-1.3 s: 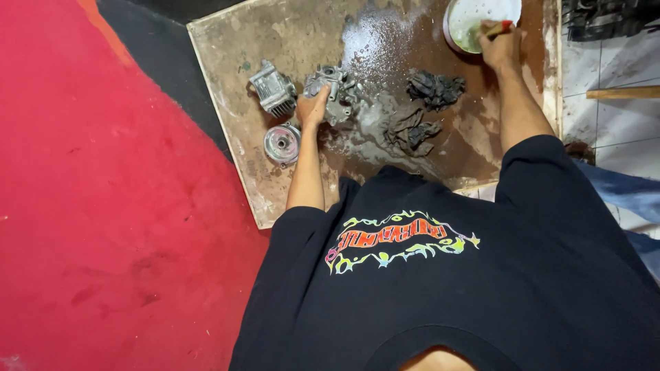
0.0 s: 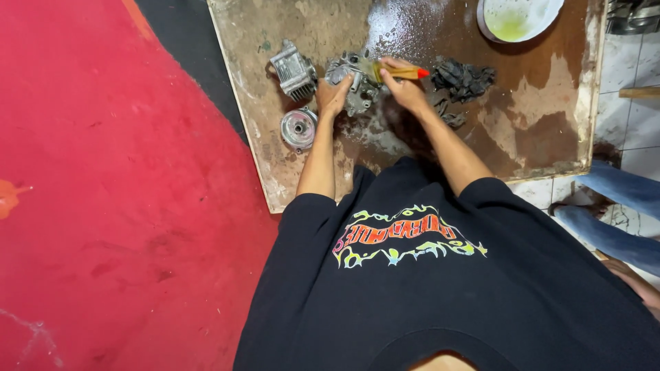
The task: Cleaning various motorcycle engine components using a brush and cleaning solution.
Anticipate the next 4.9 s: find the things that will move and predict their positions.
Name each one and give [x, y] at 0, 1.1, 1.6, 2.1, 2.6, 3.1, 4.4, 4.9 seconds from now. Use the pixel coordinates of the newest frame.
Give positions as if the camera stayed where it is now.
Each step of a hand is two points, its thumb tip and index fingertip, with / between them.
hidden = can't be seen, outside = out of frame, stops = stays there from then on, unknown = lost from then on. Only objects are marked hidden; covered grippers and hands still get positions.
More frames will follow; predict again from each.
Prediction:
wooden paintbrush with red tip: [398, 72] [405, 83] [407, 72] [401, 76] [404, 79] [398, 78] [406, 60] [391, 75]
grey metal cylinder head: [353, 81] [351, 81] [350, 82] [351, 84] [349, 81] [350, 83] [353, 67] [354, 69]
right hand: [386, 68]/[384, 56] [393, 83]/[391, 74] [393, 71]/[392, 63] [390, 71]/[390, 62] [387, 75]/[388, 65] [380, 71]/[380, 60] [379, 59]/[379, 53] [382, 68]/[383, 61]

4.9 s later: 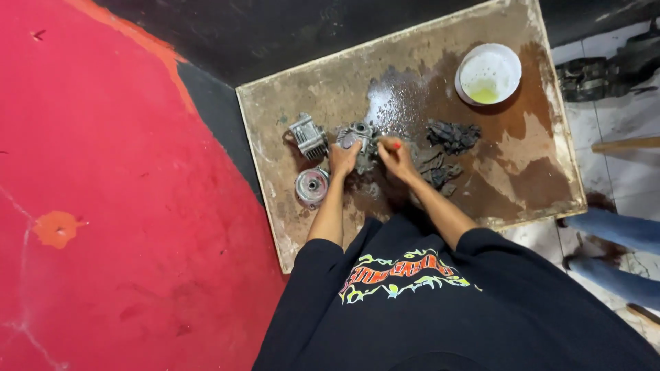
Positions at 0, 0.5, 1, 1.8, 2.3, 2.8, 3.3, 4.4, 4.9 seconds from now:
wooden paintbrush with red tip: [390, 146] [394, 148] [407, 139] [401, 135] [401, 132] [403, 128] [396, 139] stops
grey metal cylinder head: [357, 144] [357, 142] [364, 150] [365, 155] [365, 154] [363, 156] [362, 157] [360, 163] [359, 164]
left hand: [361, 141]/[335, 146] [362, 140]/[330, 144] [376, 155]/[336, 151] [378, 157]/[338, 151] [378, 157]/[342, 152] [378, 160]/[344, 154] [376, 160]/[339, 155] [373, 169]/[338, 163] [374, 171]/[338, 165]
right hand: [381, 142]/[382, 136] [378, 151]/[373, 147] [393, 139]/[395, 136] [389, 134]/[391, 129] [385, 133]/[387, 129] [384, 132]/[386, 133] [386, 136]/[386, 133] [383, 147]/[387, 145] [380, 150]/[384, 147]

